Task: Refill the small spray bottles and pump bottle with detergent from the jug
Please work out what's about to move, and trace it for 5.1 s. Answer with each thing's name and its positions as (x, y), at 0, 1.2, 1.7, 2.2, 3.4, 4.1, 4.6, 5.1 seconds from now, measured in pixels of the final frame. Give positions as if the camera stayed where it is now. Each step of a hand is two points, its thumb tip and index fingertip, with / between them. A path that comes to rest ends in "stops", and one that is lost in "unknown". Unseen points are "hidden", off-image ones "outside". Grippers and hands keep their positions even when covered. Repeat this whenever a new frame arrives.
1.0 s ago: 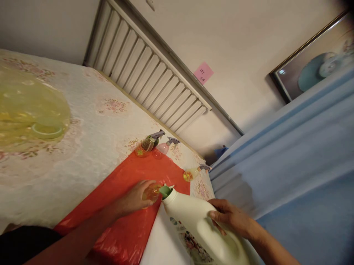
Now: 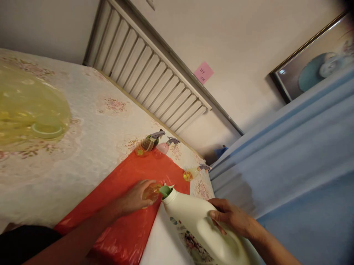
white detergent jug: (200, 227) (201, 227) (201, 227) (201, 227) (193, 223) (174, 169) (147, 166) (144, 167)
small yellow spray bottle: (151, 192) (151, 192) (151, 192) (151, 192) (151, 193) (155, 208) (155, 210) hidden
left hand: (153, 200)/(156, 182) (153, 201)/(157, 182) (153, 201)/(157, 182) (152, 200)/(156, 182) (150, 202)/(154, 182) (158, 211)/(161, 197) (158, 216)/(163, 199) unknown
right hand: (208, 213)/(209, 220) (208, 213)/(208, 220) (208, 213)/(209, 220) (208, 212)/(210, 219) (208, 215)/(207, 219) (191, 179)/(190, 172) (164, 177)/(164, 168) (174, 193)/(175, 187)

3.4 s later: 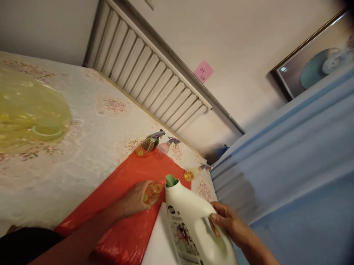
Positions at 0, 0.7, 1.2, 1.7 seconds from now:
white detergent jug: (194, 225) (175, 170) (147, 167) (145, 168)
small yellow spray bottle: (152, 194) (156, 209) (156, 210) hidden
left hand: (150, 203)/(155, 183) (159, 212)/(162, 197) (159, 217)/(163, 200) unknown
right hand: (209, 216)/(209, 220) (191, 179)/(190, 172) (165, 178)/(164, 168) (174, 194)/(175, 187)

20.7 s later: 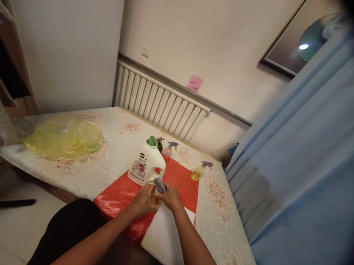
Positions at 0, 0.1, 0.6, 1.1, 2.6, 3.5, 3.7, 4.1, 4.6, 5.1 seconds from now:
grey trigger spray head: (160, 185) (160, 185) (160, 185) (160, 185) (161, 185) (162, 186) (162, 186) (162, 186) (163, 186) (170, 185)

